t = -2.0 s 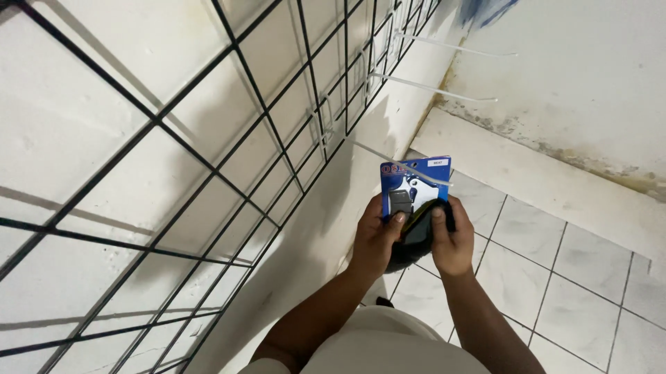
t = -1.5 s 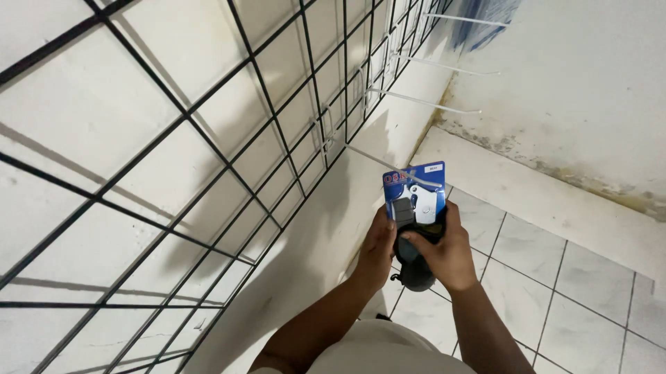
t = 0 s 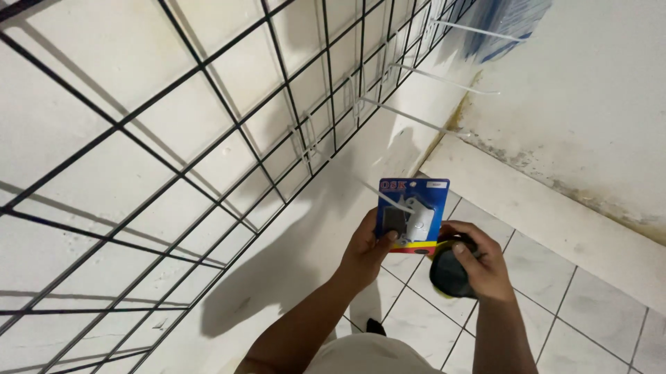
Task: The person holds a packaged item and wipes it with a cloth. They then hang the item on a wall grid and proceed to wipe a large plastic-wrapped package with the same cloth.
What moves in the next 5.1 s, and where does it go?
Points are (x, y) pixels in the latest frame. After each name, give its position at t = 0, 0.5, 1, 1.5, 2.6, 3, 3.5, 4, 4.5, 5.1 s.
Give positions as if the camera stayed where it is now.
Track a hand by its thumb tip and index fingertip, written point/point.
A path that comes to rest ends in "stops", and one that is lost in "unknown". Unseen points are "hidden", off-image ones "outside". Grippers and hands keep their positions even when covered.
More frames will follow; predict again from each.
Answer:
blue OSK brake pad package: (411, 215) (419, 205) (412, 174) (333, 145) outside hidden hidden hidden hidden hidden
yellow and gray cloth: (453, 270) (424, 261) (420, 234) (376, 223) (306, 183) (254, 185) (227, 138) (201, 81) (196, 78) (202, 76)
left hand: (394, 235)/(397, 209) (403, 235)/(392, 184) (380, 255)/(362, 183) (330, 246)/(262, 171) (191, 182)/outside unknown
right hand: (451, 242)/(441, 226) (436, 233)/(434, 221) (435, 202)/(431, 188) (371, 170)/(365, 160) (241, 57)/(221, 18) outside unknown

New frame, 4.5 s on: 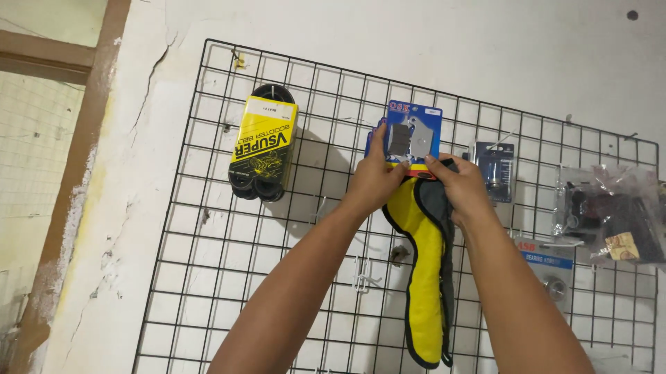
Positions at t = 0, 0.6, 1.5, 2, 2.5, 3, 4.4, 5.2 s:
blue OSK brake pad package: (412, 136) (410, 137) (404, 148) (407, 152) (414, 155) hidden hidden hidden
yellow and gray cloth: (424, 255) (426, 256) (419, 264) (423, 264) (435, 273) (538, 343) outside outside
left hand: (406, 166)/(385, 127) (403, 169)/(383, 129) (398, 176)/(380, 137) (401, 179)/(382, 141) (406, 195)/(389, 159) (432, 234)/(419, 201) outside outside
right hand: (429, 159)/(433, 162) (426, 162)/(430, 163) (421, 170)/(423, 172) (421, 174)/(422, 176) (429, 186)/(430, 188) (504, 244)/(487, 247) outside outside

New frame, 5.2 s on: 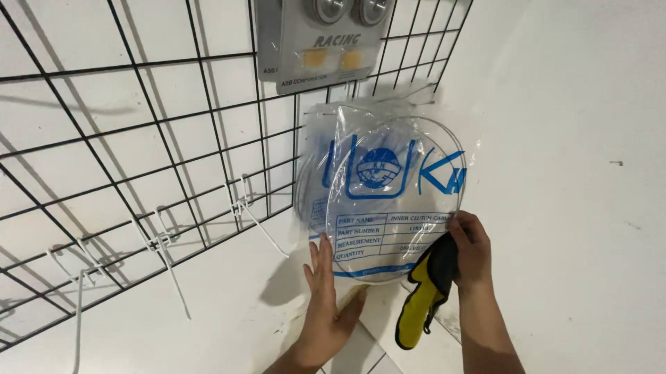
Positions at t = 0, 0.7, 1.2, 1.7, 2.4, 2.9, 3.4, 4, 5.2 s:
yellow and gray cloth: (429, 283) outside outside outside outside outside outside outside outside
clear plastic clutch cable bag with blue print: (393, 193) (465, 306) outside outside outside outside outside outside outside
left hand: (365, 295)/(329, 243) (357, 350)/(353, 302) outside outside outside outside outside outside outside
right hand: (456, 224)/(451, 219) (519, 373)/(518, 361) outside outside outside outside outside outside outside

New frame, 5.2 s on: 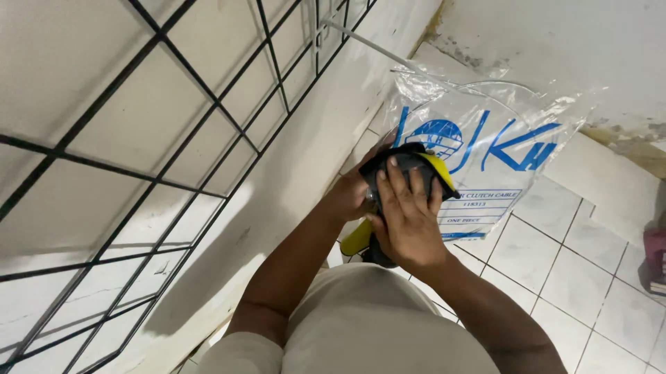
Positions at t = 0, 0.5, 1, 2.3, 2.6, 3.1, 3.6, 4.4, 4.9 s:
yellow and gray cloth: (401, 192) (413, 189) (431, 181) (415, 181) (396, 184) (400, 199) (483, 172) (445, 151) (457, 156)
clear plastic clutch cable bag with blue print: (473, 156) (464, 166) (435, 161) (440, 143) (430, 117) (427, 105) (418, 113) (431, 136) (415, 143)
left hand: (382, 190)/(386, 144) (385, 208)/(386, 176) (366, 180)/(382, 151) (388, 151)/(394, 111) (356, 112)/(378, 94) (355, 109)/(364, 78) (353, 121)/(365, 85) (366, 153)/(376, 128) (372, 147)/(378, 106)
right hand: (370, 211)/(380, 173) (393, 188)/(400, 150) (433, 157)/(441, 119) (381, 180)/(382, 147) (380, 201)/(362, 184) (411, 209)/(387, 215) (490, 174)/(475, 152) (392, 155)/(388, 118) (449, 134)/(444, 107)

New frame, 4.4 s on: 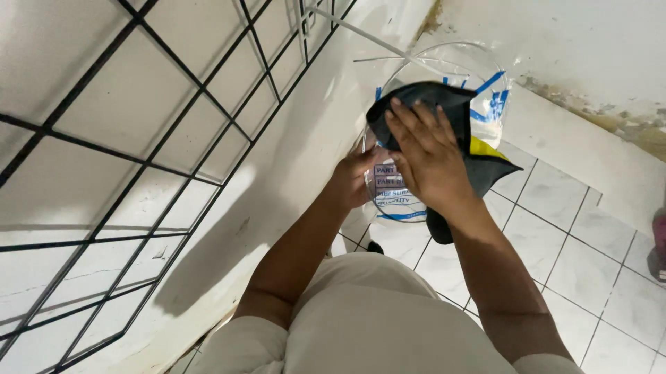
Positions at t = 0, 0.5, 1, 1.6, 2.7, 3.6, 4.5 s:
yellow and gray cloth: (445, 145) (461, 149) (441, 213) (454, 211) (461, 180) (473, 184) (461, 150)
clear plastic clutch cable bag with blue print: (435, 130) (417, 139) (409, 127) (422, 121) (431, 118) (431, 146) (443, 174)
left hand: (370, 151)/(379, 125) (373, 145)/(378, 103) (367, 136)/(365, 93) (371, 137)/(374, 93) (386, 136)/(384, 91) (384, 165)/(395, 135) (400, 193)/(413, 156)
right hand: (392, 152)/(385, 114) (451, 127)/(444, 100) (439, 199)/(430, 187) (464, 172)/(470, 164) (455, 180)/(459, 181) (480, 153)/(477, 146) (437, 139)/(423, 134)

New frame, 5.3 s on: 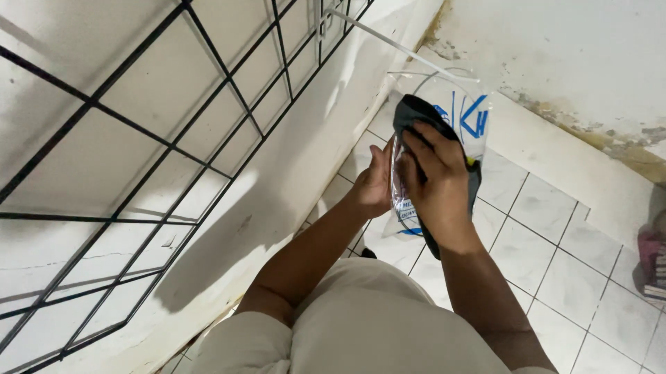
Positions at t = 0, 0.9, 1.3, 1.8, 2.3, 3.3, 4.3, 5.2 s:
yellow and gray cloth: (437, 161) (441, 205) (405, 199) (478, 173) (433, 188) (437, 217) (439, 229) (419, 232)
clear plastic clutch cable bag with blue print: (439, 149) (422, 107) (425, 102) (417, 122) (437, 120) (402, 140) (418, 138) (418, 140)
left hand: (370, 145)/(415, 125) (383, 126)/(372, 85) (378, 132)/(368, 88) (367, 146)/(367, 104) (381, 150)/(378, 107) (371, 154)/(374, 117) (382, 158)/(401, 123) (373, 157)/(383, 116)
right hand: (407, 151)/(404, 136) (446, 189)/(439, 178) (410, 201)/(402, 195) (486, 152)/(485, 139) (403, 193)/(397, 192) (447, 184)/(442, 177) (451, 225)/(433, 217) (423, 226)/(408, 222)

